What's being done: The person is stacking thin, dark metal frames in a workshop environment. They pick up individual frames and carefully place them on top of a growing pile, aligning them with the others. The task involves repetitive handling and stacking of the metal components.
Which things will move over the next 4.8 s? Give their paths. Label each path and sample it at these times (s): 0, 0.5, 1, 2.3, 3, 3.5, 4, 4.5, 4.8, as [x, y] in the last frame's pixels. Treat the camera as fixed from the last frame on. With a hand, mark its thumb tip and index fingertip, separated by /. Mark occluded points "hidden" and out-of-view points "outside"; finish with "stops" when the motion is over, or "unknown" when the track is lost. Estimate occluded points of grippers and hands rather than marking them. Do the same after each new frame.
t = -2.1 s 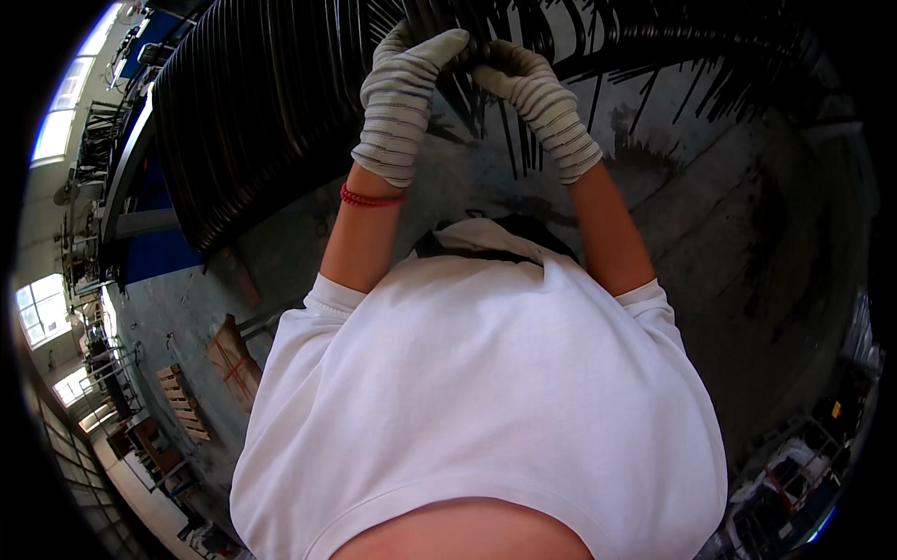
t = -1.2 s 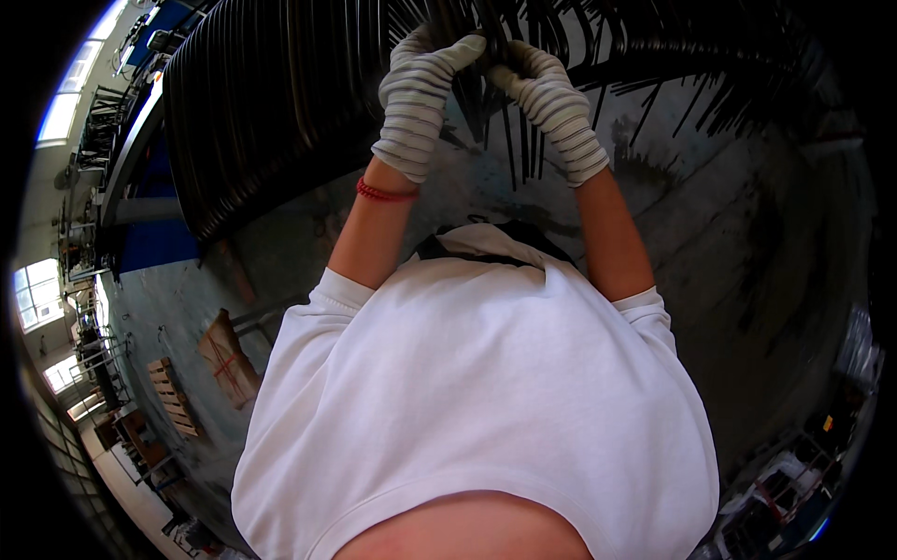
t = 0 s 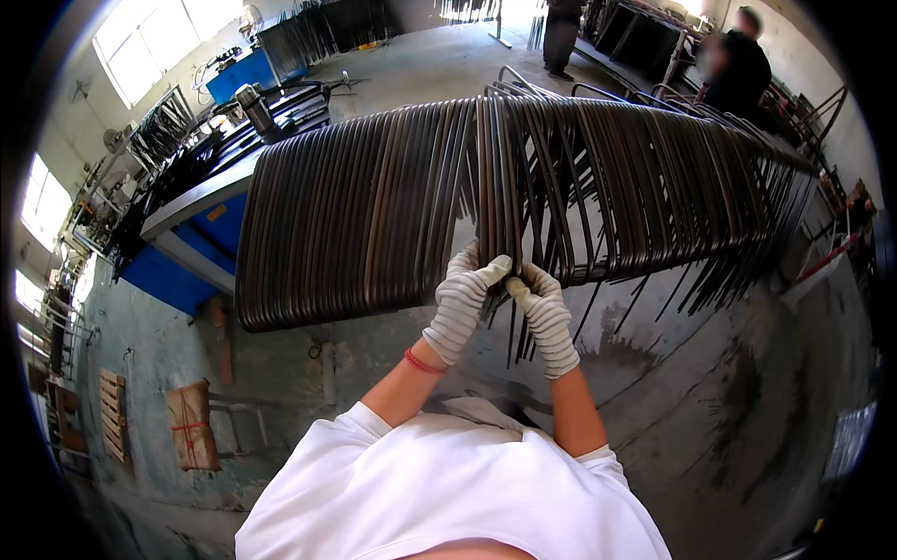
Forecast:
small bunch of dark bent metal frames: [498, 189] [491, 182] [492, 177] [504, 221] [501, 236] [494, 232] [498, 242] [498, 222] [499, 212]
left hand: [506, 255]/[506, 242] [506, 250]/[508, 244] [504, 238]/[510, 237] [498, 251]/[492, 238] [489, 258]/[489, 241] [474, 260]/[480, 242] [504, 262]/[503, 253] [487, 249]/[496, 250] [472, 236]/[497, 245]
right hand: [508, 276]/[506, 271] [541, 247]/[540, 251] [528, 225]/[519, 233] [517, 264]/[520, 248] [512, 254]/[511, 238] [512, 276]/[520, 256] [534, 286]/[531, 280] [512, 294]/[509, 286] [513, 294]/[510, 282]

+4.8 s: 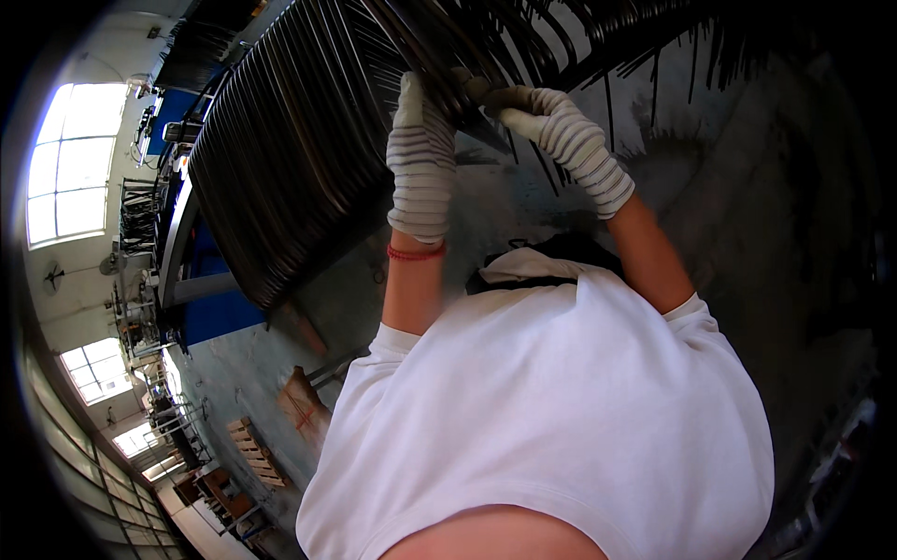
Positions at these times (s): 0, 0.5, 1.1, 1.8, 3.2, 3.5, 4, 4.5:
small bunch of dark bent metal frames: [423, 39] [388, 38] [417, 50] [448, 52] [444, 45] [444, 43] [417, 9] [424, 8]
left hand: [406, 79]/[447, 72] [435, 133]/[415, 87] [450, 82]/[453, 65] [461, 84]/[470, 68] [471, 73]/[467, 59] [471, 70]/[473, 54] [449, 62]/[479, 54] [476, 78]/[486, 69]
right hand: [495, 114]/[489, 104] [434, 159]/[429, 126] [507, 150]/[498, 130] [513, 102]/[510, 87] [485, 94]/[482, 78] [487, 91]/[485, 80] [497, 119]/[502, 99] [497, 103]/[496, 92]

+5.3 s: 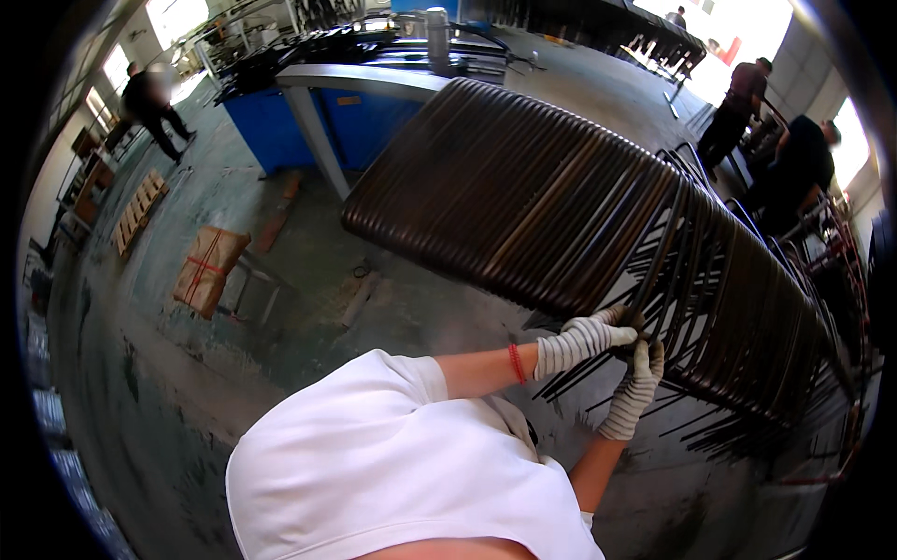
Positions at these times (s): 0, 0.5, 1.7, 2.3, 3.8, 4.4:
small bunch of dark bent metal frames: [659, 255] [659, 260] [666, 273] hidden hidden hidden
left hand: [633, 334]/[640, 318] [623, 343]/[629, 324] [588, 301]/[612, 311] [450, 255]/[479, 256] [350, 201]/[360, 190] [377, 202]/[386, 199]
right hand: [643, 343]/[649, 333] [626, 340]/[632, 333] [650, 364]/[650, 342] [553, 320]/[558, 251] [440, 268]/[421, 222] [440, 261]/[437, 226]

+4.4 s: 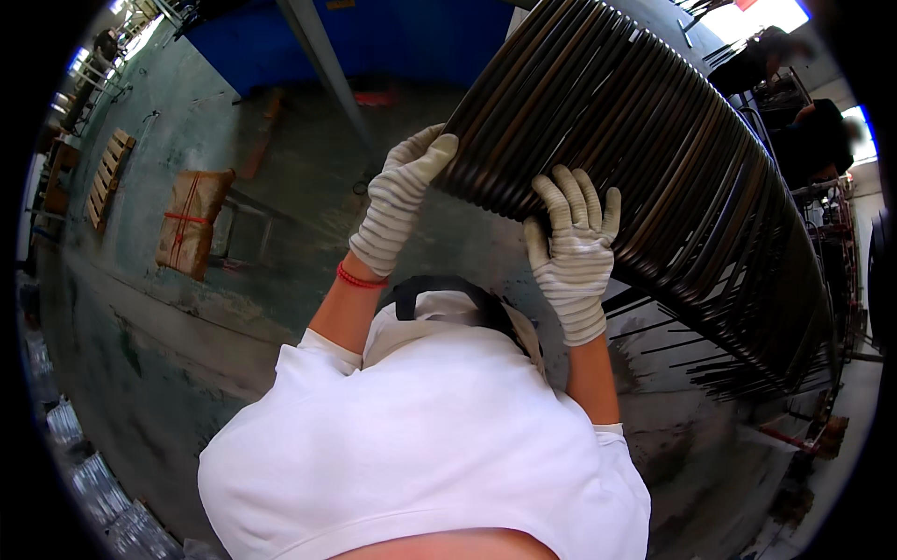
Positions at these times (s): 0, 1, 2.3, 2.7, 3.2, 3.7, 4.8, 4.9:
batch of dark U-shaped metal frames: [498, 77] [511, 92] [503, 97] [506, 102] [502, 103] [511, 100] [521, 95] [519, 93]
left hand: [451, 138]/[453, 128] [470, 175]/[465, 139] [492, 172]/[489, 155] [504, 176]/[497, 144] [506, 181]/[506, 159] [506, 178]/[516, 164] [511, 188]/[526, 135] [510, 190]/[534, 148]
right hand: [535, 220]/[540, 178] [493, 217]/[494, 157] [503, 219]/[503, 162] [511, 214]/[512, 169] [517, 211]/[519, 174] [537, 213]/[535, 180] stops

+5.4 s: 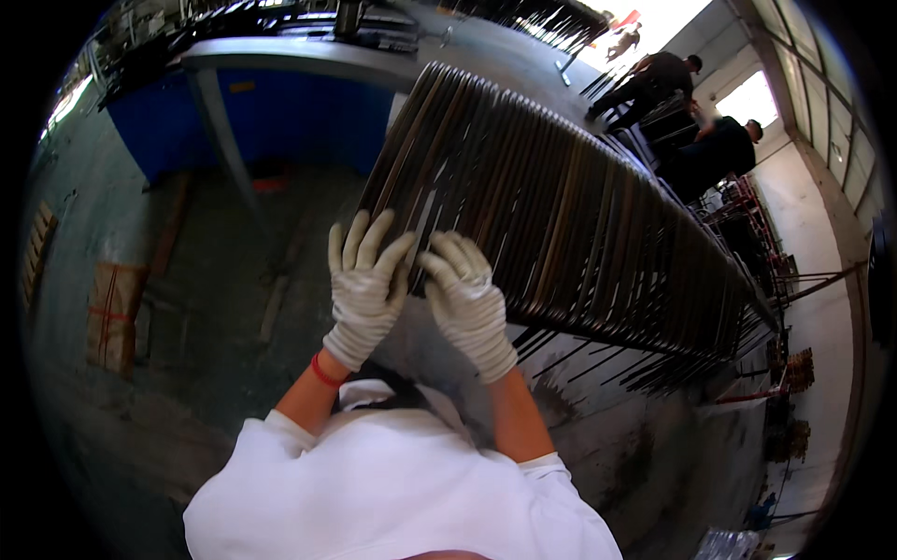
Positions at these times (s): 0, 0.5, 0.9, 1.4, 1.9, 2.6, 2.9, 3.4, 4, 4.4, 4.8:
batch of dark U-shaped metal frames: [409, 154] [404, 153] [401, 155] [395, 173] [394, 180] [396, 177] [399, 177] [398, 182] [403, 183] stops
left hand: [397, 263]/[409, 232] [411, 269]/[404, 244] [409, 266]/[409, 243] [412, 267]/[419, 241] [432, 269]/[433, 238] [432, 263]/[450, 242] [437, 267]/[452, 246] [444, 267]/[457, 245] [449, 266]/[458, 239] [469, 272]/[460, 244] [466, 267]/[467, 244]
right hand: [433, 280]/[426, 253] [432, 285]/[423, 251] [447, 282]/[436, 250] [454, 282]/[443, 250] [465, 286]/[463, 250] [469, 286]/[466, 251] [482, 286]/[482, 254] [492, 294]/[496, 257] stops

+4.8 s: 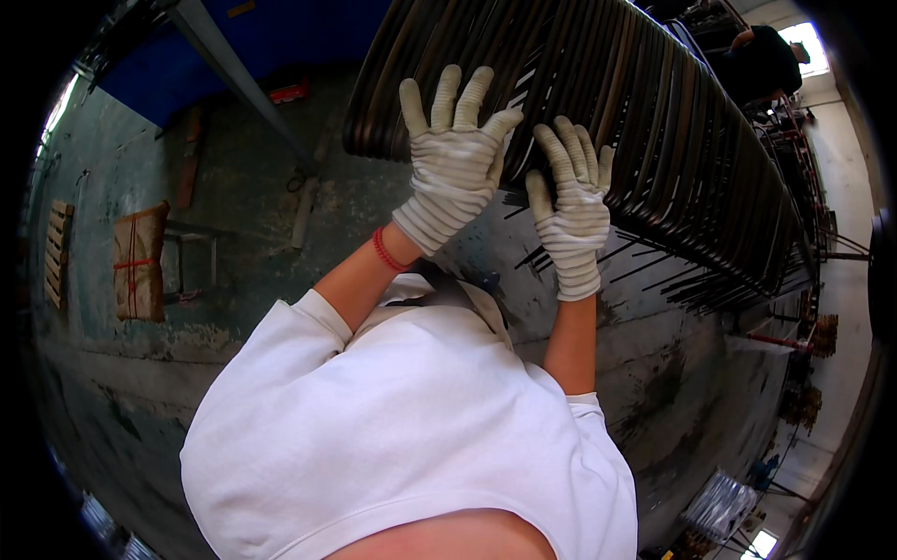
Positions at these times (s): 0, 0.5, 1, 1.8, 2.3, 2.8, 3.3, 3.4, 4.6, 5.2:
batch of dark U-shaped metal frames: [432, 50] [435, 51] [437, 51] [447, 47] [466, 43] [475, 45] [478, 47] [478, 47] [483, 49] [488, 52]
left hand: [508, 140]/[509, 114] [510, 146]/[511, 113] [514, 148]/[519, 116] [523, 148]/[531, 116] [534, 156]/[537, 119] [519, 157]/[556, 128] [543, 162]/[553, 138] [549, 165]/[552, 138] [555, 169]/[573, 145] [556, 176]/[581, 132]
right hand: [538, 173]/[542, 128] [539, 172]/[545, 127] [556, 173]/[568, 129] [563, 180]/[591, 137] [560, 186]/[588, 141] unknown

